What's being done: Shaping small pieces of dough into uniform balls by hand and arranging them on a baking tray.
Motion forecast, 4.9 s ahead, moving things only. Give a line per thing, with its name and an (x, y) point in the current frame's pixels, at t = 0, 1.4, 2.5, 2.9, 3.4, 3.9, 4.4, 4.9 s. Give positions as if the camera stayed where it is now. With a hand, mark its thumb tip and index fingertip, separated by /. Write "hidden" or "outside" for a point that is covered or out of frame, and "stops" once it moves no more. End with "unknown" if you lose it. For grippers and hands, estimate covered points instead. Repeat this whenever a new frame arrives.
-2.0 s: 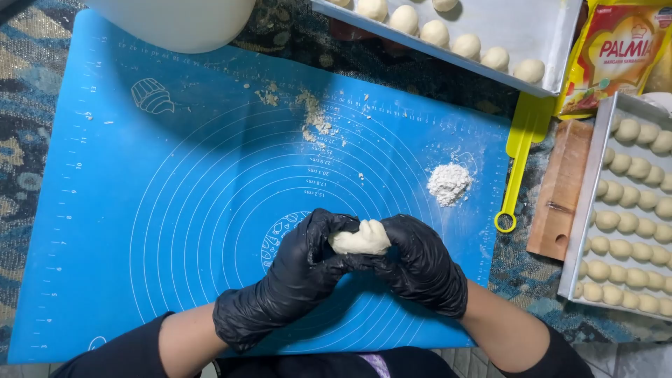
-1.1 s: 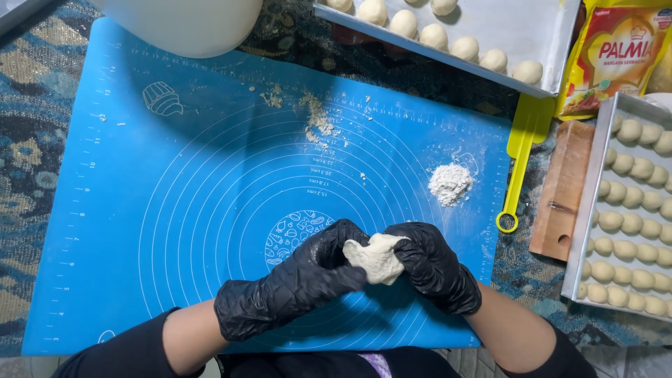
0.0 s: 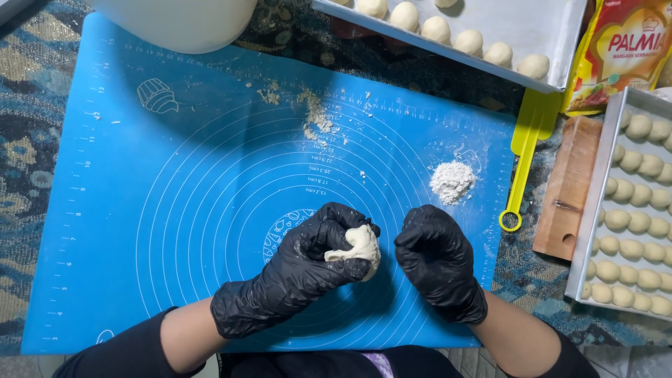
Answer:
hand-sized lump of dough: (360, 249) (362, 241) (361, 238) (352, 228) (353, 226) (353, 226) (353, 227) (350, 222)
left hand: (364, 268)/(360, 248) (355, 256)/(360, 232) (357, 251)/(356, 228) (352, 240)/(350, 221) (352, 234)/(355, 217) (348, 232)/(353, 207) (346, 234)/(351, 210) (342, 227)/(346, 201)
right hand: (402, 239)/(399, 242) (409, 247)/(407, 235) (416, 232)/(418, 226) (425, 218)/(428, 219) (438, 200)/(428, 203) (472, 198)/(457, 204) (620, 145)/(595, 159) outside

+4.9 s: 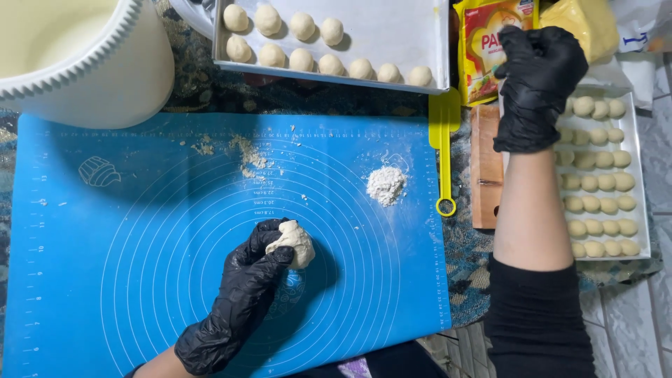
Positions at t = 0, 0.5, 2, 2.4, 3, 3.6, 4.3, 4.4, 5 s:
hand-sized lump of dough: (295, 244) (293, 245) (289, 241) (290, 241) (290, 242) (290, 234) (297, 263) stops
left hand: (288, 249)/(290, 225) (284, 251)/(291, 228) (280, 246)/(281, 223) (280, 244)/(287, 222) (280, 245)/(286, 222) (279, 242)/(284, 217) (304, 278)/(279, 264) (307, 282)/(277, 267) (302, 283)/(281, 265)
right hand: (521, 27)/(519, 42) (461, 88)/(461, 96) (483, 82)/(492, 91) (529, 48)/(517, 73) (442, 149)/(428, 139) (480, 115)/(537, 99) (317, 281)/(317, 238) (316, 288)/(313, 246) (314, 287)/(313, 247)

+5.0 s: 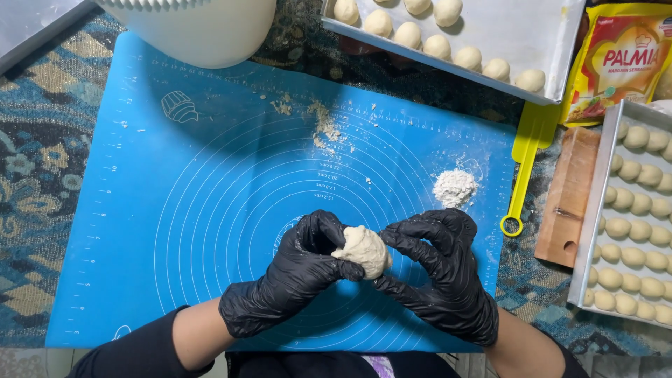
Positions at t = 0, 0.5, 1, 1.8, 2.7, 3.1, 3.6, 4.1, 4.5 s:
hand-sized lump of dough: (363, 251) (374, 239) (385, 246) (386, 223) (400, 264) (391, 272) (397, 277) (390, 264) (391, 267)
left hand: (362, 269)/(343, 246) (378, 301)/(359, 216) (363, 268)/(350, 239) (375, 255)/(360, 186) (373, 270)/(387, 250) (377, 260)/(378, 274) (354, 267)/(383, 259) (391, 289)/(388, 257) (390, 289)/(386, 258)
right hand: (373, 276)/(385, 236) (384, 261)/(396, 238) (400, 260)/(409, 235) (402, 233)/(413, 207) (418, 242)/(398, 245) (412, 239)/(392, 243) (417, 236)/(397, 242) stops

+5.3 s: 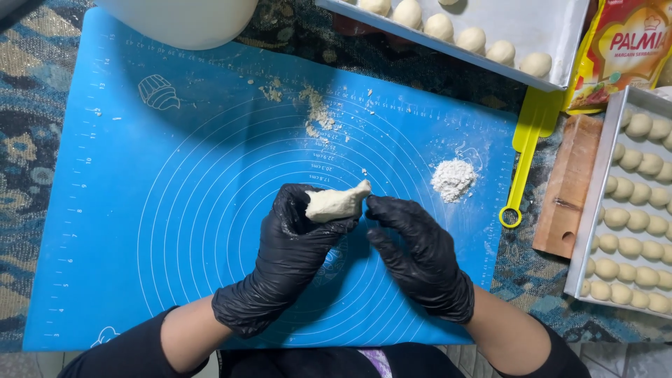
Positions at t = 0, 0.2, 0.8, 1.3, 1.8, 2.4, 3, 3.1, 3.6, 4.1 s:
hand-sized lump of dough: (336, 203) (352, 213) (379, 205) (361, 224) (356, 225) (353, 220) (349, 237) (349, 233) (347, 243) (349, 245)
left hand: (353, 221)/(330, 200) (354, 230)/(341, 209) (357, 211)/(329, 170) (361, 239)/(365, 203) (354, 236)/(341, 211) (342, 235)/(335, 202) (336, 242)/(339, 222) (337, 241)/(339, 223) (327, 227)/(332, 226) (333, 231)/(336, 226)
right hand: (370, 229)/(378, 205) (355, 239)/(368, 203) (394, 237)/(416, 199) (369, 242)/(363, 230) (369, 237)/(363, 222) (356, 240)/(359, 217) (364, 255)/(362, 222) (365, 259)/(364, 224) (362, 256)/(363, 229) (358, 255)/(357, 235)

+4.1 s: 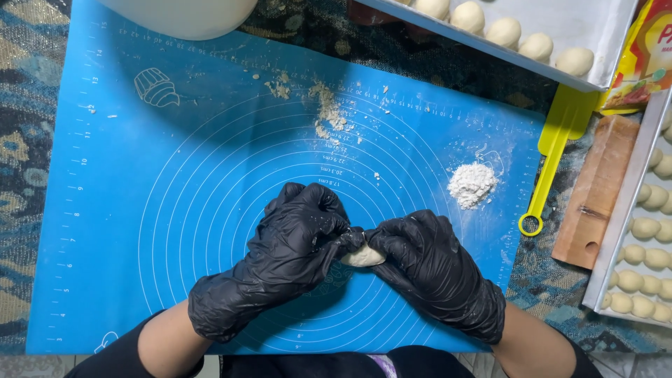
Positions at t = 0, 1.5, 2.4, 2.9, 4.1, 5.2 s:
hand-sized lump of dough: (363, 254) (360, 251) (367, 249) (369, 250) (370, 247) (368, 223)
left hand: (348, 240)/(350, 233) (353, 235)/(353, 237) (355, 236)/(353, 237) (353, 240)/(352, 235) (356, 239)/(353, 233) (358, 239)/(371, 197)
right hand: (372, 263)/(372, 243) (383, 251)/(380, 234) (386, 237)/(385, 226) (399, 247)/(381, 242) outside/(662, 154) outside/(636, 179)

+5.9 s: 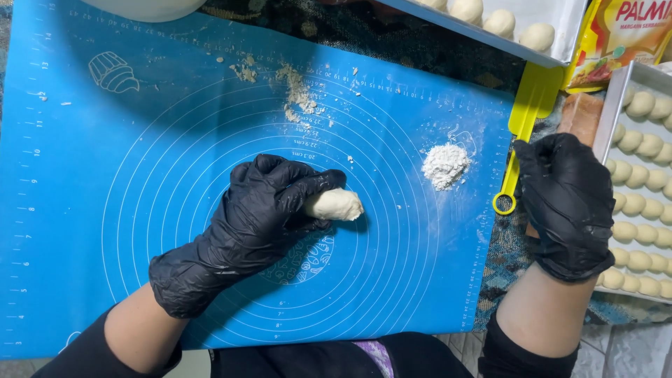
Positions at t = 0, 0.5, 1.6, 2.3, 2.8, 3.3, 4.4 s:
hand-sized lump of dough: (335, 205) (326, 192) (325, 187) (330, 205) (329, 203) (325, 201) (327, 210)
yellow plastic spatula: (525, 126) (526, 126) (380, 209) (365, 208) (355, 222) (350, 216) (355, 227)
left hand: (332, 221)/(341, 179) (342, 198)/(340, 194) (333, 212)/(314, 169) (316, 205)/(318, 186) (328, 234)/(312, 189) (335, 215)/(314, 197) (311, 235)/(293, 222)
right hand: (521, 141)/(534, 149) (510, 153)/(541, 136) (378, 232)/(396, 207) (366, 226)/(375, 203) (352, 238)/(365, 227) (355, 232)/(358, 210) (360, 250)/(361, 219)

